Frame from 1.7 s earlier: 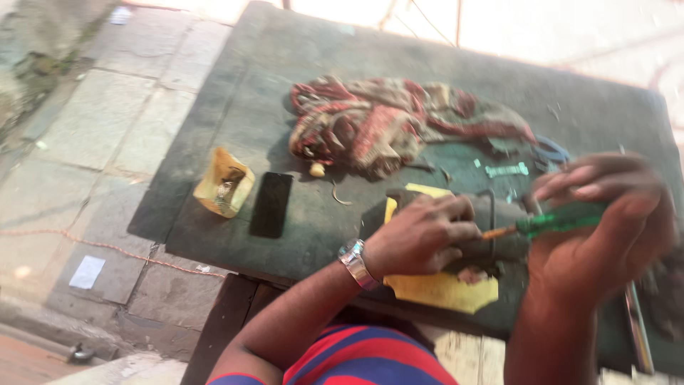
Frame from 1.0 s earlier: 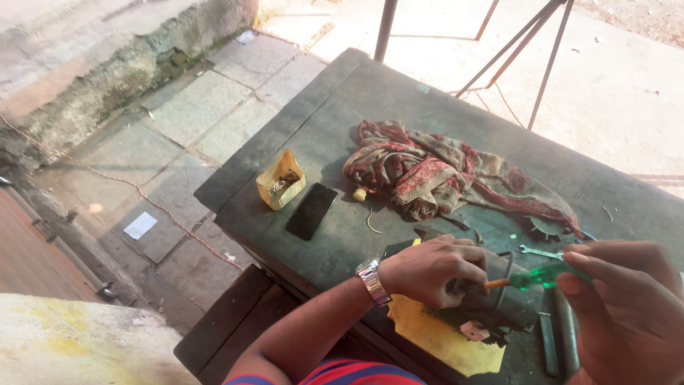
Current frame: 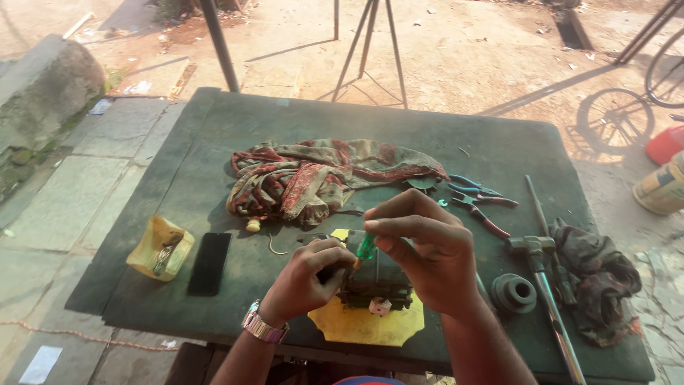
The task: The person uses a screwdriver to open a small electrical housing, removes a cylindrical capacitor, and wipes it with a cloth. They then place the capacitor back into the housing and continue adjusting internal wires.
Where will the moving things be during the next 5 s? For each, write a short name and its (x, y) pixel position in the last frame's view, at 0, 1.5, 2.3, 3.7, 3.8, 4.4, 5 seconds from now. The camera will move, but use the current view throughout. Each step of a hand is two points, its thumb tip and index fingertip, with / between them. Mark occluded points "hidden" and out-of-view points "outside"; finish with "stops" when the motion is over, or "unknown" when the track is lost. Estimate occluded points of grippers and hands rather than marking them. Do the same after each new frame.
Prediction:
green-handled screwdriver: (364, 250) (315, 266) (369, 247) (369, 261) (360, 261) (356, 253) (363, 253)
dark pump motor with electrical housing: (366, 276) (322, 274) hidden (351, 287) (350, 288) (353, 274) (353, 275)
left hand: (345, 272)/(354, 262) (332, 290)/(339, 273) (350, 298)/(350, 277) (342, 294)/(342, 267) (339, 294)/(341, 269) (335, 289)/(334, 276) (335, 286)/(332, 280)
right hand: (375, 241)/(368, 222) (322, 297)/(314, 258) (366, 261)/(361, 241) (353, 274)/(353, 242) (359, 270)/(347, 241) (368, 253)/(363, 226) (379, 251)/(379, 222)

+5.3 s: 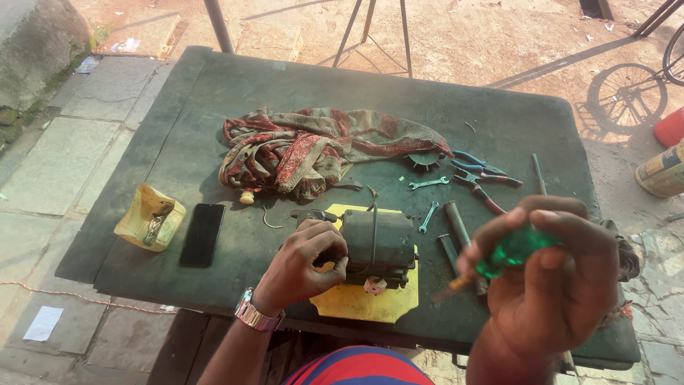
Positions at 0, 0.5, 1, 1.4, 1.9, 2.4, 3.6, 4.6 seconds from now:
green-handled screwdriver: (489, 267) (454, 349) (439, 232) (416, 226) (448, 221) (440, 225) (527, 264) (515, 284)
dark pump motor with electrical housing: (361, 246) (359, 247) (358, 249) (351, 249) (355, 248) (356, 257) (344, 244) (344, 244)
square dark metal housing cover: (378, 237) (378, 237) (378, 237) (376, 245) (376, 245) (384, 250) (443, 233) (443, 233)
left hand: (341, 261)/(338, 254) (413, 328)/(411, 326) (376, 283)/(378, 205) (373, 286)/(373, 213) (376, 285)/(379, 213) (387, 286)/(390, 217) (309, 224)/(305, 194) outside
right hand: (546, 260)/(542, 233) (411, 333)/(421, 323) (425, 229)/(428, 226) (408, 227)/(418, 215) (423, 212)/(422, 210) (407, 228)/(402, 219) (516, 253)/(518, 246) (555, 271)/(547, 277)

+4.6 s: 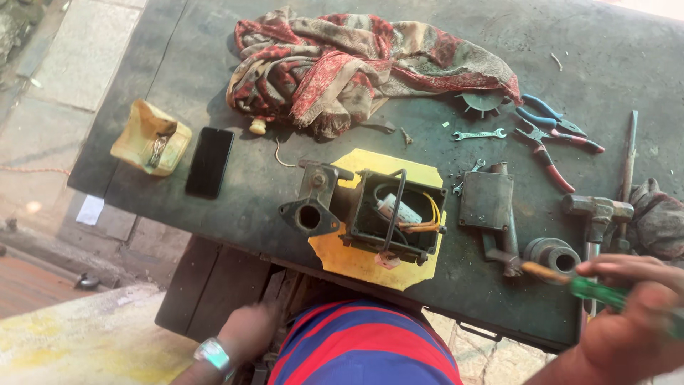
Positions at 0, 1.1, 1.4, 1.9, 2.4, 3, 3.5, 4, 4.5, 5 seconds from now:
green-handled screwdriver: (582, 286) (403, 226) (397, 223) (410, 219) (416, 192) (493, 246) outside outside outside (551, 345)
left hand: (273, 324)/(275, 321) (293, 270)/(292, 259) (284, 260)/(286, 249) (283, 255)/(284, 242) (279, 255)/(282, 241) (295, 254)/(291, 238) (416, 337)/(389, 318) outside/(534, 371) (573, 326)/(563, 324) (493, 248)/(489, 293)
right hand: (650, 289)/(630, 287) (395, 196)/(410, 212) (408, 186)/(421, 204) (410, 183)/(421, 210) (418, 152)/(418, 180) (591, 211)/(559, 259) outside outside outside (538, 353)/(557, 355)

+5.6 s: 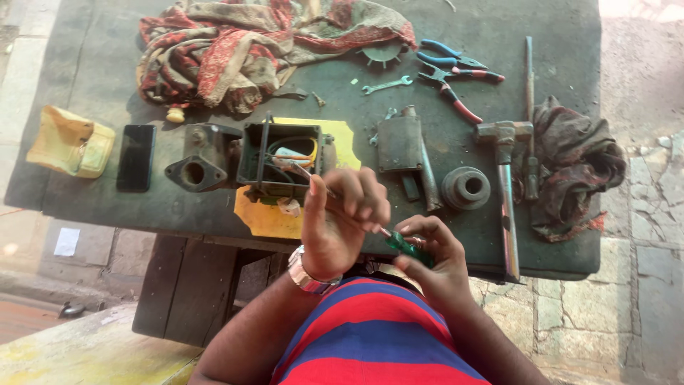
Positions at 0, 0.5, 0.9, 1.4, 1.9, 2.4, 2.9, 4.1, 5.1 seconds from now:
green-handled screwdriver: (393, 238) (359, 245) (344, 262) (275, 247) (463, 175) (394, 220) (366, 208) (383, 256) (361, 196)
dark pump motor with electrical housing: (261, 158) (261, 158) (261, 158) (261, 158) (265, 159) (292, 155) (291, 161) (288, 157) (296, 167)
left hand: (308, 177)/(344, 214) (263, 184)/(304, 224) (261, 214)/(297, 250) (106, 188)/(175, 232) (248, 175)/(256, 130) (240, 161)/(260, 129) (232, 144)/(262, 122) (225, 127)/(255, 101) (239, 152)/(252, 136)
right hand: (395, 249)/(403, 228) (382, 243)/(372, 225) (373, 251)/(344, 233) (298, 254)/(308, 239) (514, 210)/(504, 197) (435, 233)/(419, 210) (354, 224)/(362, 212) (367, 245)/(375, 253) (388, 199)/(397, 190)

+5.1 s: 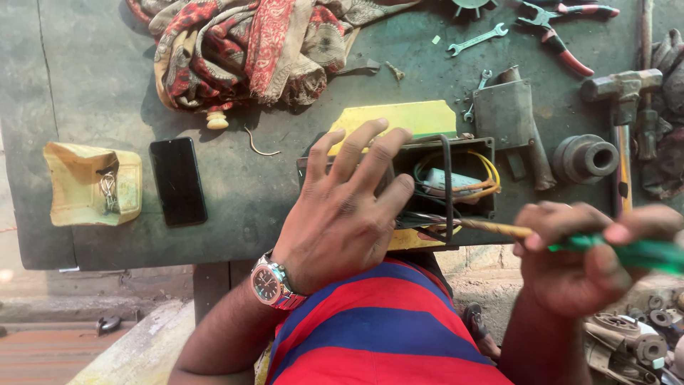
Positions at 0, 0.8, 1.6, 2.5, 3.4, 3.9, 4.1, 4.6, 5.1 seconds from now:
green-handled screwdriver: (545, 237) (530, 239) (560, 209) (525, 209) (523, 172) (544, 181) (563, 215) (503, 262) (522, 192)
dark pump motor with electrical housing: (415, 187) (418, 183) (417, 190) (425, 192) (429, 188) (424, 197) (421, 197) (409, 200) (419, 199)
left hand: (389, 208)/(400, 182) (391, 221)/(379, 214) (371, 161)/(377, 150) (383, 181)/(405, 153) (384, 176)/(407, 144) (373, 190)/(395, 160) (378, 216)/(394, 192) (389, 217)/(374, 210) (384, 222)/(397, 201)
right hand: (606, 252)/(612, 238) (572, 254)/(591, 235) (631, 228)/(620, 223) (550, 217)/(572, 200) (558, 180)/(557, 170) (596, 172)/(585, 172) (602, 221)/(597, 192) (526, 290)/(525, 267) (569, 193)/(559, 198)

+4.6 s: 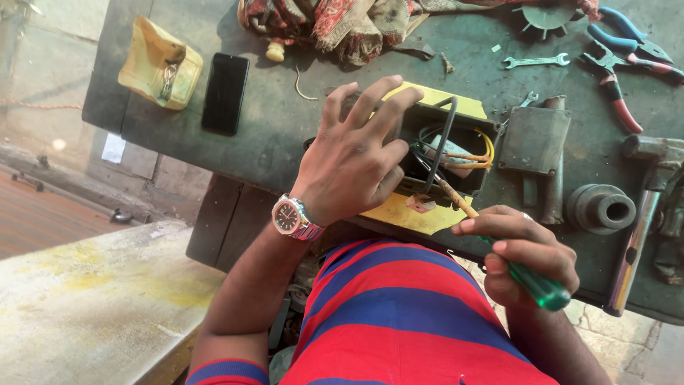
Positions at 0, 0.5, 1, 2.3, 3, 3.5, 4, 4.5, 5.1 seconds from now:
green-handled screwdriver: (486, 230) (536, 197) (555, 182) (598, 155) (572, 154) (592, 152) (635, 169) (606, 201) (634, 229)
dark pump motor with electrical housing: (422, 155) (430, 154) (424, 154) (430, 157) (424, 158) (422, 161) (426, 163) (427, 156) (409, 144)
left hand: (399, 168)/(387, 157) (393, 166)/(410, 151) (396, 168)/(422, 130) (392, 156)/(432, 80) (407, 173)/(414, 149) (405, 167)/(416, 146) (408, 148)/(418, 87) (430, 157)/(421, 119) (468, 166)/(454, 170)
right hand: (498, 260)/(505, 241) (582, 210)/(571, 214) (598, 191)/(605, 188) (662, 161)/(645, 166) (645, 158)/(619, 160) (675, 154)/(638, 159) (669, 205)/(666, 189) (606, 240)/(630, 227) (646, 268)/(665, 256)

